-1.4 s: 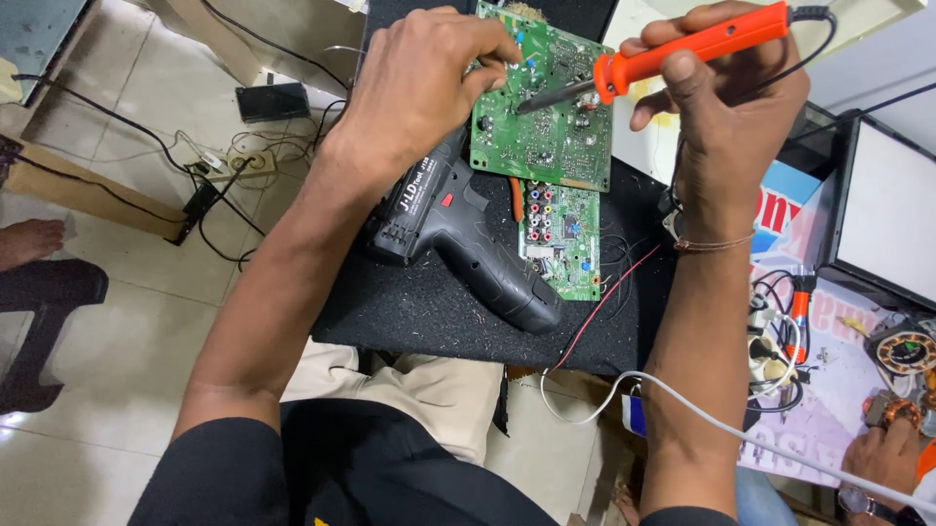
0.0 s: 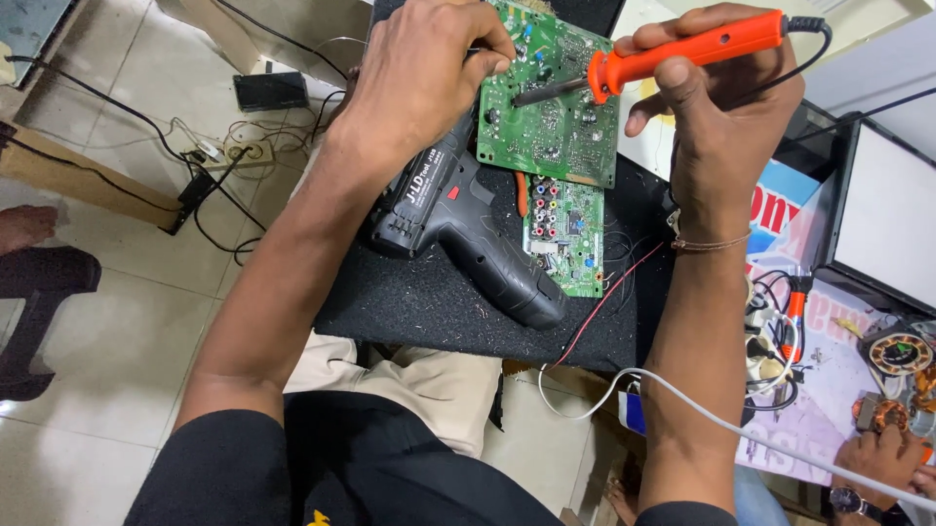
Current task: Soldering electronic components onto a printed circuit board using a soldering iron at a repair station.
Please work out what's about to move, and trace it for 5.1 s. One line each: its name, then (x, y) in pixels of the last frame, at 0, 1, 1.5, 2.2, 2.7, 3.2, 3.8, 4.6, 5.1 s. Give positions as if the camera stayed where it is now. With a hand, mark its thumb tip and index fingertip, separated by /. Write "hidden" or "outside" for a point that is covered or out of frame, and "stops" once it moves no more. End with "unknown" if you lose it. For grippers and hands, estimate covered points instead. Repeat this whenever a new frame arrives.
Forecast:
orange soldering iron: (655, 61) (653, 60) (655, 60) (656, 61) (654, 60) (680, 52) (676, 53) (673, 55) (658, 62)
thin solder wire: (510, 69) (510, 68) (511, 68) (510, 69) (510, 70) (517, 84) stops
left hand: (505, 60)/(499, 58) (503, 64)/(497, 61) (502, 61)/(498, 60) (500, 63)/(496, 61) (498, 64)/(498, 62) (503, 75)/(503, 74) stops
right hand: (665, 55)/(677, 33) (665, 55)/(679, 30) (663, 51)/(679, 27) (667, 55)/(679, 28) (664, 53)/(675, 28) (692, 46)/(707, 29) (690, 50)/(714, 27) (687, 49)/(713, 29) (666, 58)/(676, 38)

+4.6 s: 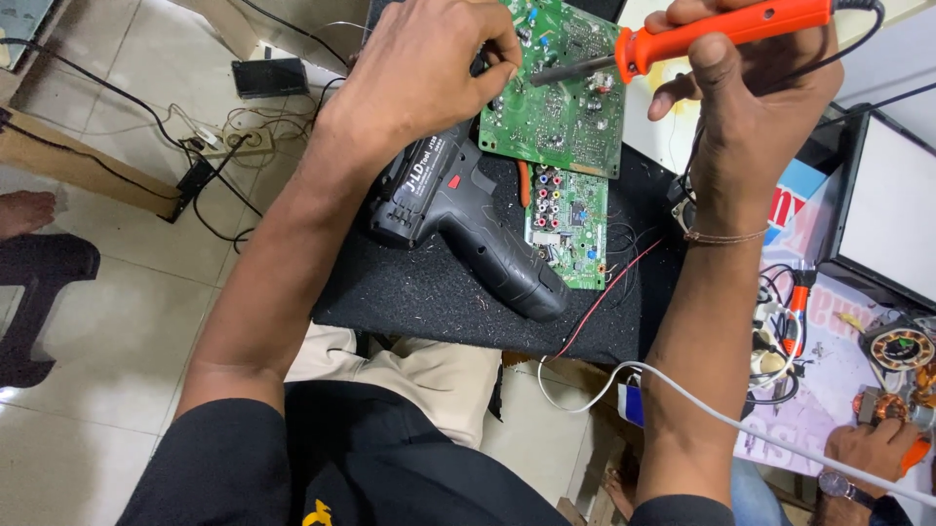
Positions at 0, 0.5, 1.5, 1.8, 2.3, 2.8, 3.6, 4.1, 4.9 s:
orange soldering iron: (684, 39) (669, 47) (661, 45) (663, 44) (662, 45) (685, 39) (672, 43) (671, 43) (687, 40)
thin solder wire: (521, 72) (518, 71) (519, 55) (514, 52) (511, 56) (518, 71) stops
left hand: (501, 56)/(503, 66) (504, 62)/(507, 61) (508, 52)/(515, 40) (505, 52)/(509, 39) (502, 51)/(497, 51) (507, 64)/(509, 60) (499, 66)/(502, 67) (495, 66)/(497, 71) (492, 66)/(494, 74)
right hand: (700, 33)/(727, 13) (678, 42)/(689, 21) (673, 41)/(700, 17) (677, 40)/(705, 15) (673, 39)/(699, 21) (702, 37)/(741, 18) (686, 39)/(729, 18) (685, 38)/(722, 19) (707, 35)/(743, 15)

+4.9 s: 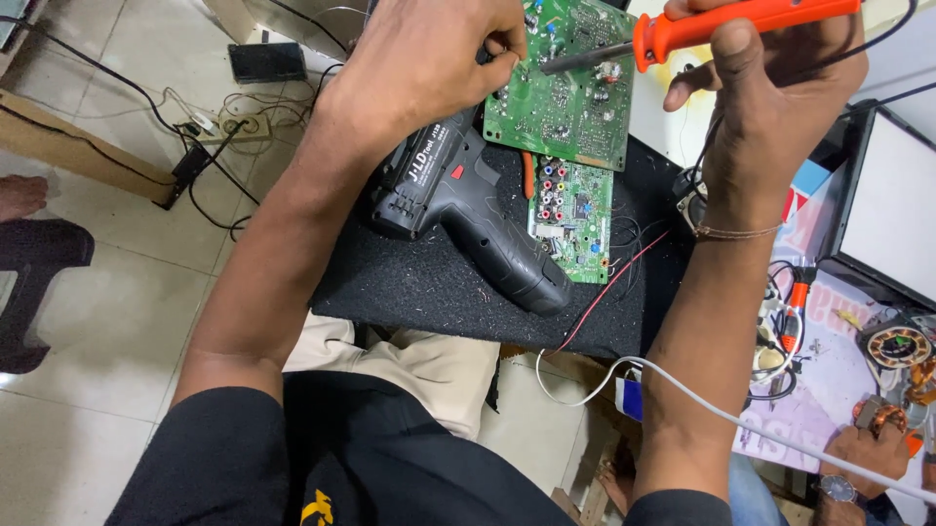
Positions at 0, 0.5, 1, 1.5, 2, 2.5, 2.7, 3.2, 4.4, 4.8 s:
thin solder wire: (524, 60) (523, 56) (526, 33) (512, 44) (513, 51) (512, 51) (513, 71) (517, 56) stops
left hand: (500, 52)/(503, 61) (500, 50)/(498, 60) (510, 36)/(504, 38) (491, 35)/(495, 43) (484, 42)/(486, 51) (492, 39)/(494, 49) (505, 55)/(506, 63) (507, 39)/(503, 55) (494, 38)/(501, 55) (488, 39)/(493, 56)
right hand: (727, 22)/(764, 2) (730, 21)/(761, 4) (731, 22)/(770, 0) (730, 19)/(770, 2) (734, 20)/(770, 6) (730, 19)/(772, 14) (729, 22)/(749, 1) (742, 15)/outside (740, 11)/outside (729, 11)/outside

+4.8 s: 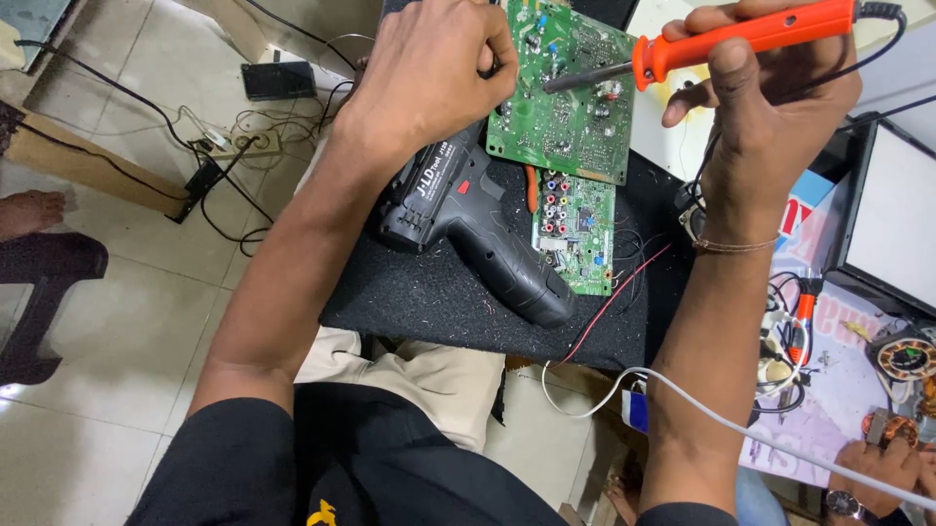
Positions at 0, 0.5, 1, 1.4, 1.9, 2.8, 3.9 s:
orange soldering iron: (705, 47) (710, 44) (714, 46) (718, 43) (676, 46) (645, 54) (640, 50)
thin solder wire: (516, 77) (482, 35) (475, 38) (504, 55) (497, 57) (496, 68) (495, 76)
left hand: (490, 62)/(495, 78) (495, 50)/(515, 30) (456, 0)/(476, 15) (501, 50)/(495, 47) (490, 56)/(482, 50) (476, 43)/(477, 66) (472, 56)/(474, 69)
right hand: (719, 38)/(738, 17) (728, 44)/(753, 26) (731, 39)/(748, 15) (740, 35)/(749, 16) (697, 44)/(723, 15) (669, 51)/(703, 24) (666, 49)/(694, 19)

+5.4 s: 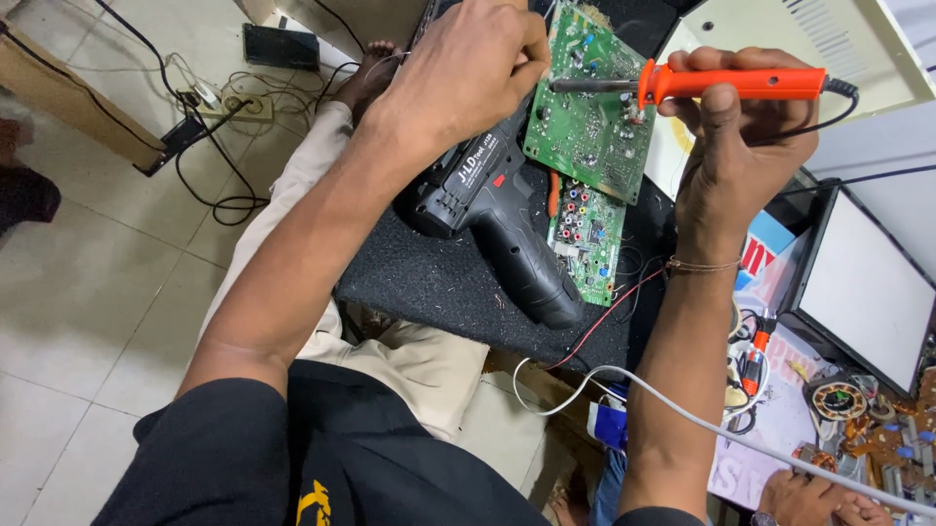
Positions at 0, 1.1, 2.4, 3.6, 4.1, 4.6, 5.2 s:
thin solder wire: (546, 77) (548, 80) (536, 62) (520, 45) hidden hidden hidden
left hand: (539, 61)/(530, 74) (547, 67)/(537, 77) (526, 69)/(538, 57) (495, 53)/(506, 52) (484, 59)/(511, 71) (493, 39)/(532, 58) (500, 38)/(537, 55)

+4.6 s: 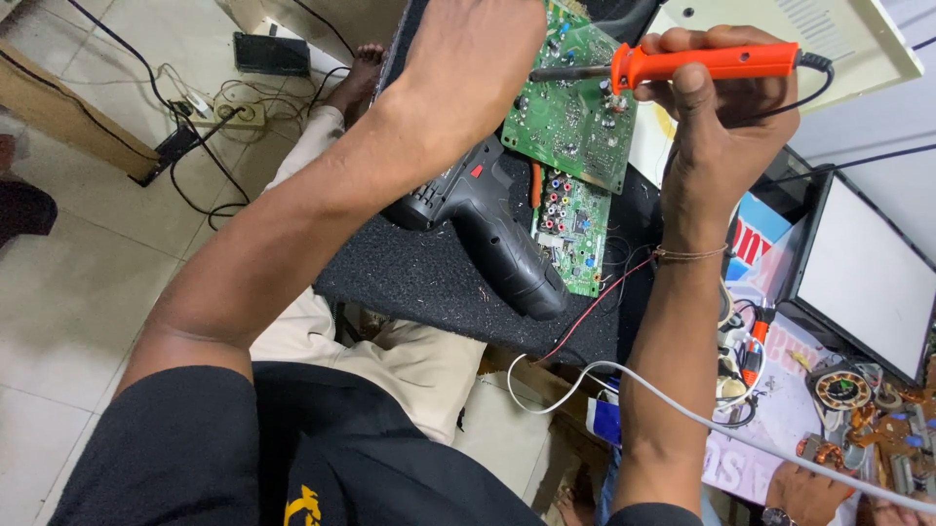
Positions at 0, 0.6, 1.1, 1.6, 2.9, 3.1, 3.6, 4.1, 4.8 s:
left hand: (468, 31)/(509, 49) (476, 30)/(513, 45) (485, 29)/(523, 36) (489, 35)/(528, 32) (485, 45)/(523, 38) (492, 45)/(529, 36) (503, 60)/(538, 50) (488, 73)/(528, 60) (485, 63)/(513, 50)

